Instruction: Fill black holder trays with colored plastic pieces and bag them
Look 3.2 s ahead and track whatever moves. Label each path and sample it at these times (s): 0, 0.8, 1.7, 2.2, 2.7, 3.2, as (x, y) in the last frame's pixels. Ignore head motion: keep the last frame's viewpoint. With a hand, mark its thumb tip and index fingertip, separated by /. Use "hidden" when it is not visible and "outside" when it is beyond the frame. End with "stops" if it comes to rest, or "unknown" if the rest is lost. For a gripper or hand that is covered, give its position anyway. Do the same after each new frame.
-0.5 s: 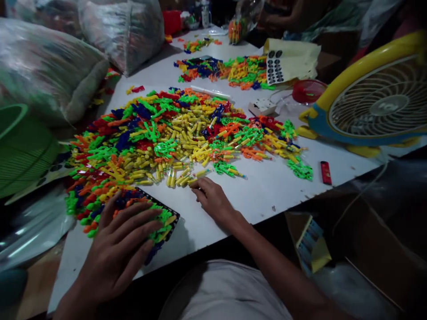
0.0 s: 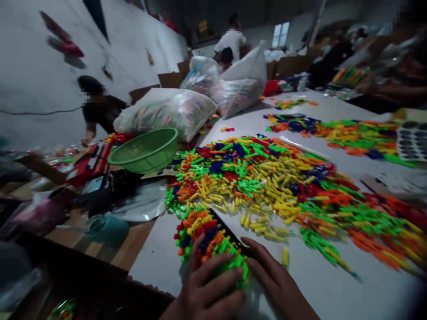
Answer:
small round sticker: hidden hidden hidden hidden (156, 175) (169, 166)
left hand: (238, 301)/(245, 295) (159, 175)/(162, 178) (159, 178)/(162, 180) (158, 182)/(162, 183) (160, 183)/(162, 182) (158, 187)/(163, 186)
right hand: (247, 256)/(239, 240) (188, 199)/(185, 195) (160, 178)/(155, 178) (159, 181)/(160, 182) (160, 179)/(159, 182) (174, 166)/(175, 169)

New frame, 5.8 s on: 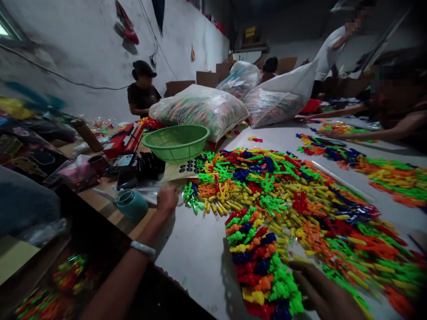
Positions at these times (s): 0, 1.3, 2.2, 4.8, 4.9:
black tray filled with colored pieces: (262, 265) (261, 261) (261, 261) (258, 288) (258, 318)
clear plastic bag: (152, 195) (242, 206) (239, 186) (238, 232) (245, 254)
left hand: (180, 189)/(179, 192) (241, 182)/(234, 184) unknown
right hand: (296, 276)/(288, 265) (261, 175)/(259, 173) (262, 183)/(257, 179) (275, 261)/(269, 269) (281, 299)/(274, 312)

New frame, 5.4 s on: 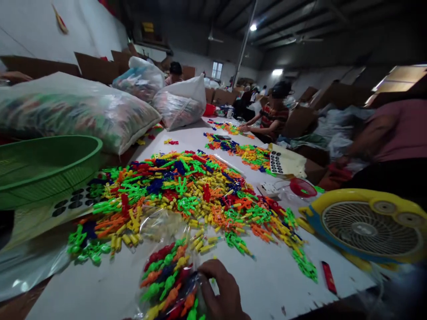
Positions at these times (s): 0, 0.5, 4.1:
black tray filled with colored pieces: (172, 286) outside (228, 279)
clear plastic bag: (165, 253) (182, 302) (199, 241)
right hand: (205, 281)/(200, 272) outside outside/(247, 281)

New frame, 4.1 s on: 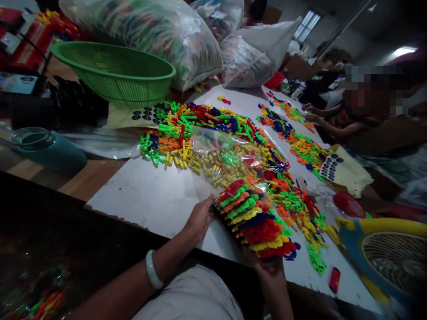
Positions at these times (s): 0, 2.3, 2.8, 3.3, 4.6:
black tray filled with colored pieces: (254, 222) (248, 220) (245, 218) (211, 215) (207, 214)
clear plastic bag: (237, 187) (236, 182) (234, 183) (206, 193) (206, 189)
left hand: (216, 194)/(225, 200) (207, 195)/(210, 194) (204, 205)/(208, 207) (187, 222)/(193, 221) (181, 204)/(185, 200)
right hand: (247, 248)/(262, 234) (237, 242)/(245, 235) (234, 243)/(239, 233) unknown

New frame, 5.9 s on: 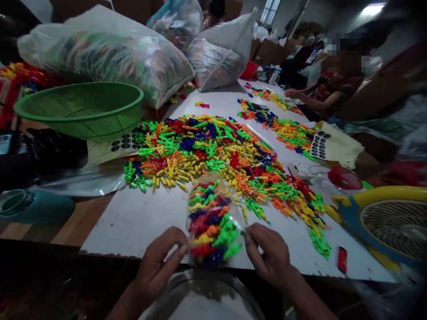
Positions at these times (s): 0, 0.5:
black tray filled with colored pieces: (212, 224) (214, 187)
clear plastic bag: (213, 220) (218, 176)
left hand: (181, 248)/(184, 259) (166, 138)/(168, 157)
right hand: (250, 239)/(242, 237) (277, 137)/(260, 147)

